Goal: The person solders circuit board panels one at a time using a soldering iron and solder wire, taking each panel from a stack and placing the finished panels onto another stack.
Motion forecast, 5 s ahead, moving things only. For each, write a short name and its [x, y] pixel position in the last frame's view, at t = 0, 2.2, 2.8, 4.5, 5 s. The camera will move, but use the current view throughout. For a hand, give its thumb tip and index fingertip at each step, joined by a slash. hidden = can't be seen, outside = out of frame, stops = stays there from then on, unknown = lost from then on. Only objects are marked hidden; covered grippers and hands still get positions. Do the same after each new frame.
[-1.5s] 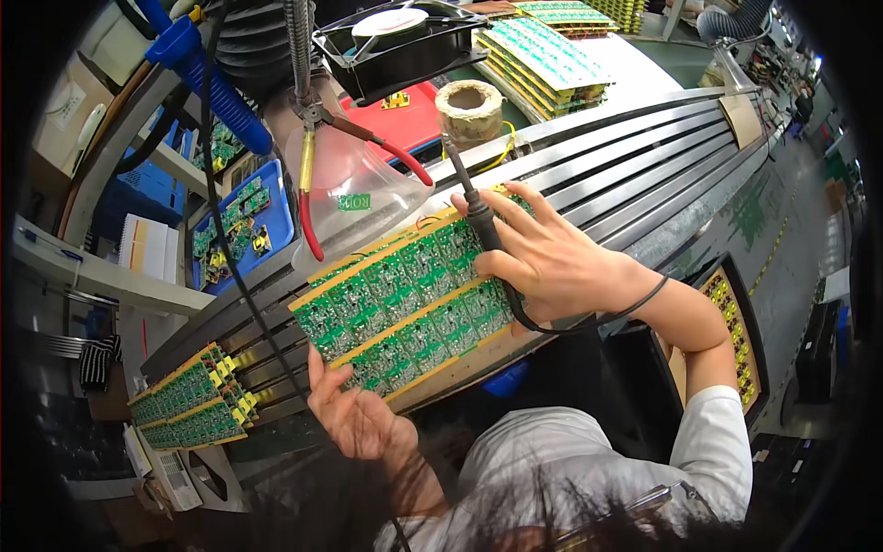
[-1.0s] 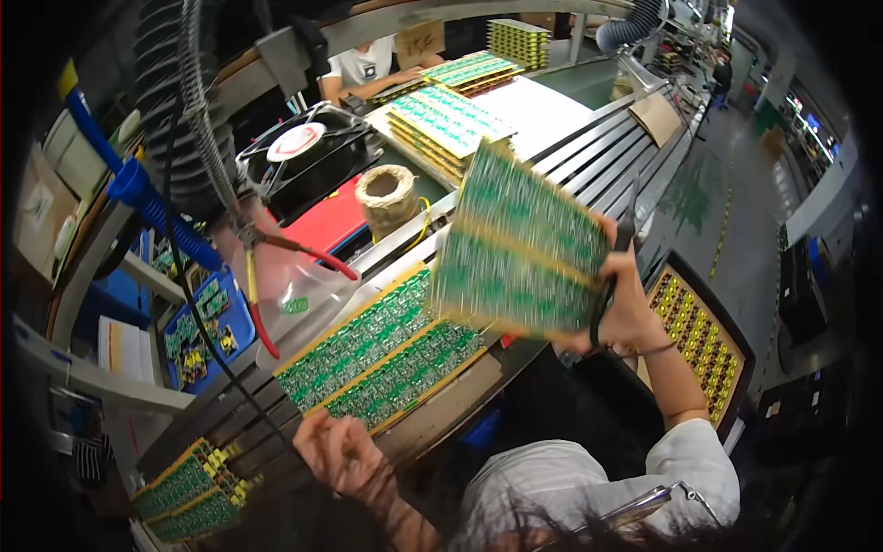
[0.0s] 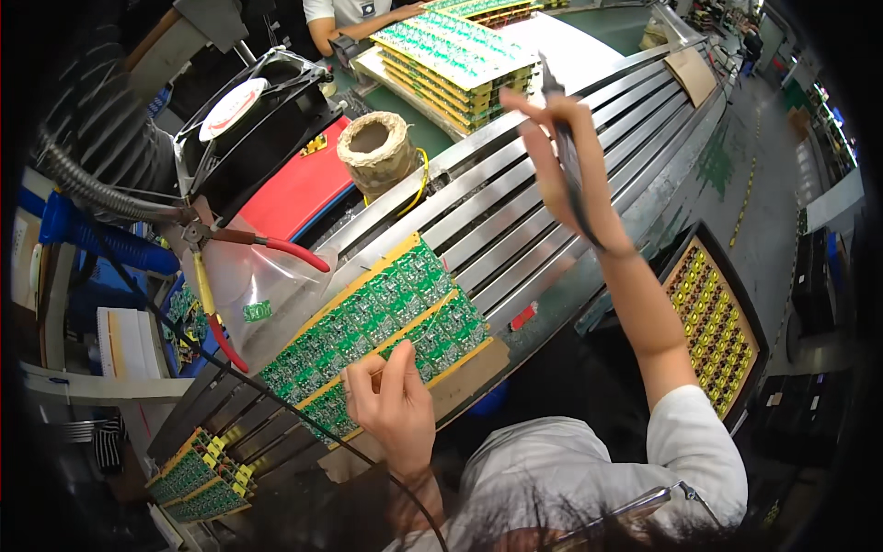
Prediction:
black soldering iron: [563, 131] hidden [522, 280] [525, 284] [449, 192]
thin solder wire: [404, 328] [409, 305] [415, 303] hidden [398, 320]
left hand: [408, 354]/[408, 346] [392, 339]/[393, 334] [394, 342]/[394, 332] unknown

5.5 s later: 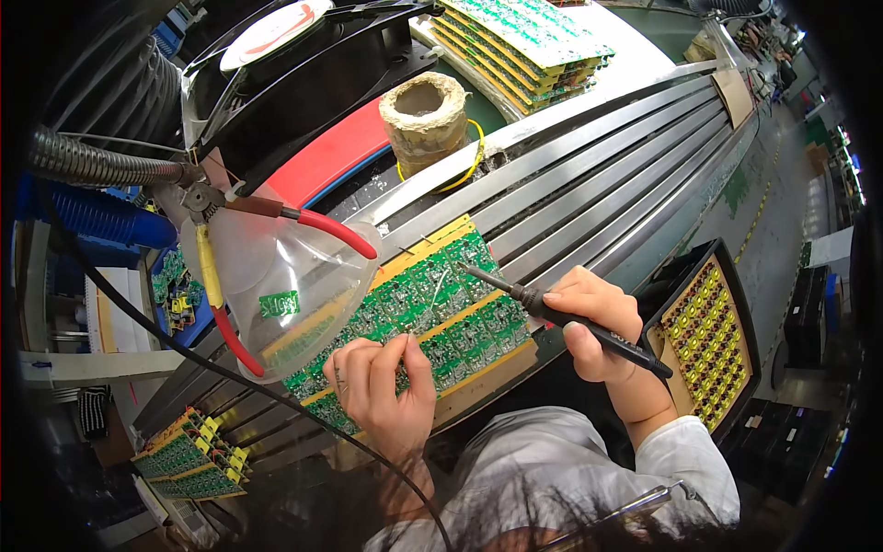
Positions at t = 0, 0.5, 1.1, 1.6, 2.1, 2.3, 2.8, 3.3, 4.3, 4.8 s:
black soldering iron: [559, 315] [528, 333] [508, 342] [558, 286] [536, 327] [534, 331] [528, 346] [581, 220] [613, 259] [572, 315]
green circuit board panel: [414, 320] [409, 324] [402, 328] [444, 302] stops
thin solder wire: [430, 304] [398, 327] [375, 344] [400, 328] [426, 310] [426, 311] [425, 309] hidden hidden hidden
left hand: [400, 346]/[405, 343] [373, 368]/[374, 366] [351, 388]/[349, 388] [406, 371]/[408, 372] [399, 354]/[401, 352] [401, 353]/[401, 351] [401, 349]/[402, 347] [465, 454]/[428, 436] [439, 431]/[416, 415] [406, 368]/[405, 364]
right hand: [555, 333]/[540, 305] [531, 349]/[512, 325] [510, 360]/[493, 334] [569, 310]/[552, 280] [534, 348]/[521, 318] [526, 349]/[514, 318] [517, 355]/[506, 329] [582, 254]/[566, 204] [624, 284]/[614, 247] [571, 336]/[557, 306]

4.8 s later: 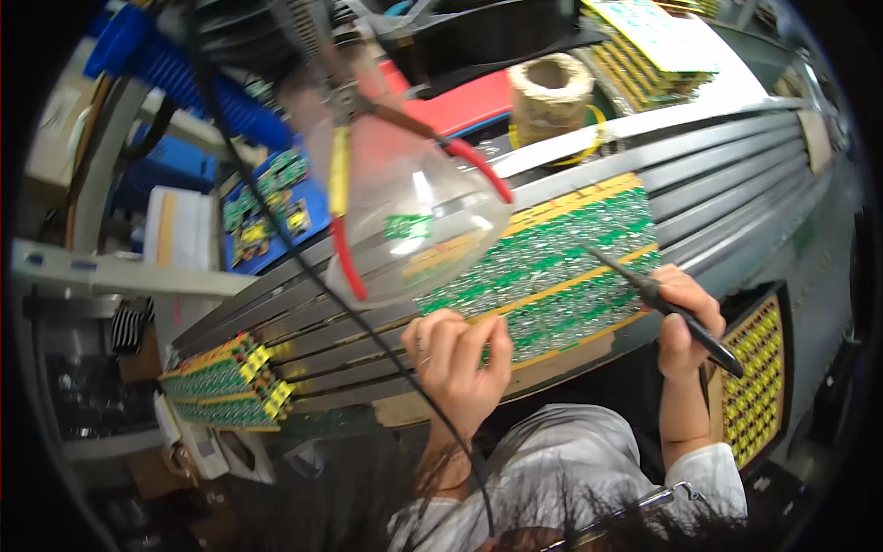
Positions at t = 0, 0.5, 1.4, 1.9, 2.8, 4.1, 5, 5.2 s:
black soldering iron: [665, 304] [643, 324] [612, 310] [583, 316] [555, 335] [572, 373] [565, 392] [576, 388]
thin solder wire: hidden [524, 309] [487, 284] [454, 299] [431, 328] [469, 353] [458, 384] [471, 380]
left hand: [492, 329]/[495, 324] [490, 339]/[491, 340] [460, 315]/[461, 311] [431, 330]/[431, 328] [415, 352]/[415, 352] [450, 373]/[449, 373] [441, 402]/[438, 407] [456, 398]/[453, 402]
right hand: [661, 324]/[653, 293] [639, 341]/[631, 313] [602, 325]/[595, 297] [575, 332]/[564, 304] [545, 349]/[534, 322] [569, 384]/[558, 362] [562, 404]/[552, 385] [574, 400]/[564, 383]

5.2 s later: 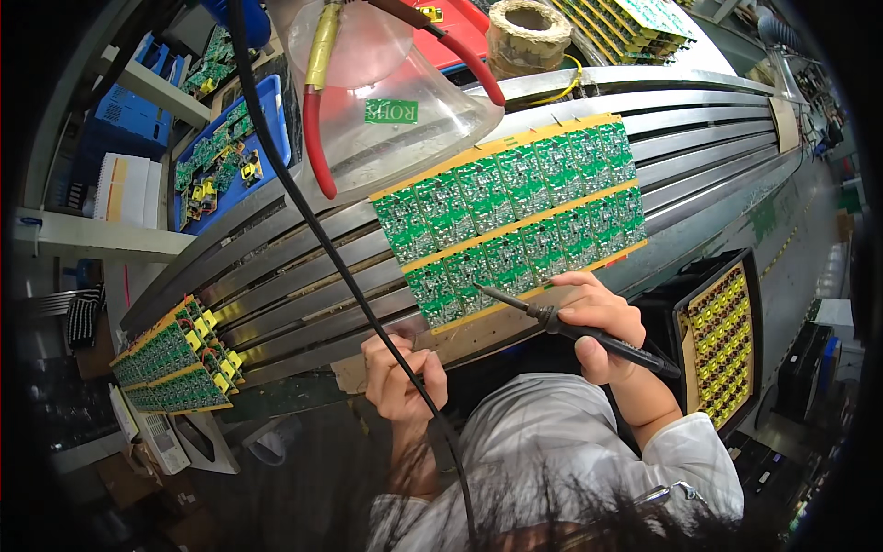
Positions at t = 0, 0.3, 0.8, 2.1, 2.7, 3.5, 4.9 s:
black soldering iron: [568, 328] [578, 325] [586, 312] [587, 298] [586, 307] [610, 295] [654, 299]
green circuit board panel: [513, 221] [513, 221] [516, 214] [457, 238] [448, 243] [450, 242] [467, 232]
thin solder wire: [444, 331] [460, 325] [463, 294] [469, 330] [460, 319] [481, 304] [531, 296]
left hand: [429, 354]/[426, 358] [444, 347]/[444, 349] [441, 322]/[442, 319] [448, 351]/[448, 359] [440, 341]/[446, 344] [462, 323]/[465, 325] [508, 322]/[515, 323]
right hand: [568, 341]/[555, 323] [584, 338]/[567, 319] [589, 328]/[576, 306] [591, 318]/[579, 291] [593, 328]/[578, 304] [615, 315]/[599, 289] [660, 318]/[651, 290]

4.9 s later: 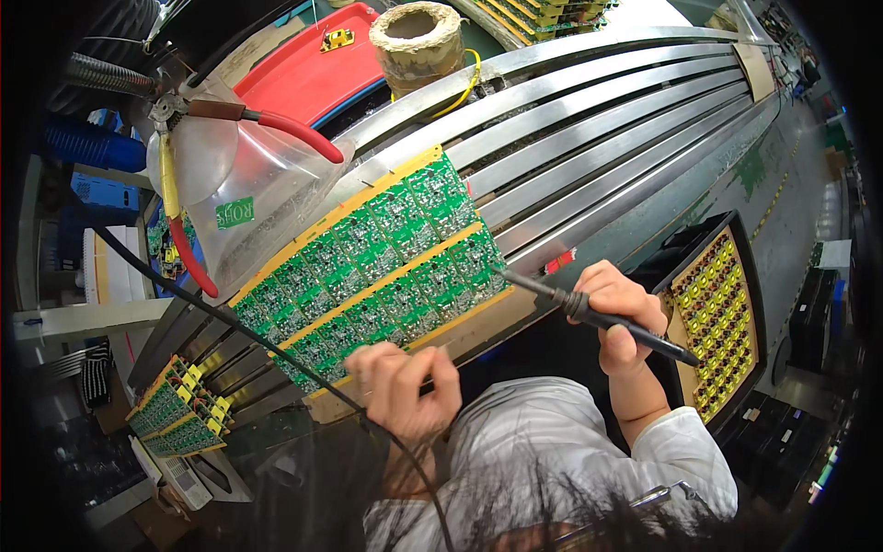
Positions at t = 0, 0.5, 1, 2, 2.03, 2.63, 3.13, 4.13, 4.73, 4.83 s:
black soldering iron: [590, 315] [589, 292] [596, 233] [596, 234] [594, 234] [452, 244] [516, 279] outside [602, 64] [558, 69]
green circuit board panel: [373, 276] [373, 276] [373, 276] [373, 276] [373, 276] [343, 296] [383, 321] outside outside outside
thin solder wire: [455, 324] [453, 319] [476, 279] hidden hidden hidden hidden hidden hidden hidden
left hand: [436, 352]/[438, 355] [427, 349]/[427, 352] [449, 314]/[450, 317] [311, 352]/[314, 349] [311, 353]/[315, 350] [316, 409]/[317, 408] [301, 438]/[298, 429] [303, 377]/[304, 376] [329, 333]/[330, 333] [333, 325]/[335, 324]
right hand: [600, 334]/[584, 305] [598, 312]/[580, 281] [599, 249]/[586, 215] [562, 297]/[578, 258] [554, 302]/[574, 262] [458, 304]/[444, 289] [494, 321]/[497, 312] outside [591, 19]/[567, 56] [525, 47]/[542, 84]

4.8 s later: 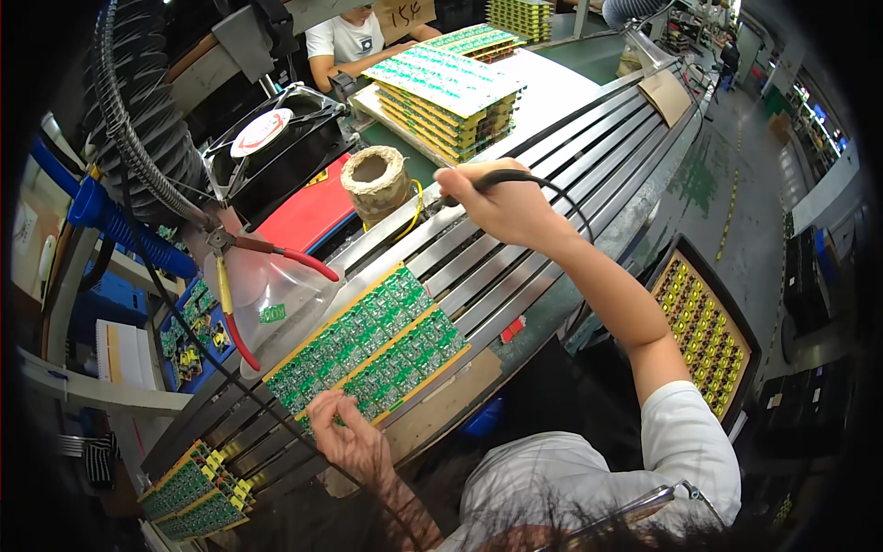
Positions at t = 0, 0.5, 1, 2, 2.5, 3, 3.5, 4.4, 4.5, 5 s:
black soldering iron: [469, 189] [445, 196] [445, 196] [445, 196] [445, 196] [445, 196] [445, 196] [452, 193] [451, 190] [437, 202]
left hand: [341, 402]/[343, 400] [355, 397]/[352, 397] [349, 398]/[344, 397] [352, 399]/[349, 397] [353, 399]/[351, 398] [350, 399]/[349, 397] [364, 394]/[360, 394] [423, 370]/[423, 361] [418, 366]/[421, 356] [374, 354]/[372, 345]
right hand: [443, 181]/[465, 200] [500, 283]/[488, 240] [545, 273]/[542, 229] [553, 357]/[551, 284] [525, 295]/[528, 225] [527, 304]/[532, 224] [530, 321]/[537, 231] [461, 213]/[465, 195] [456, 204]/[458, 188] [427, 205]/[414, 186]

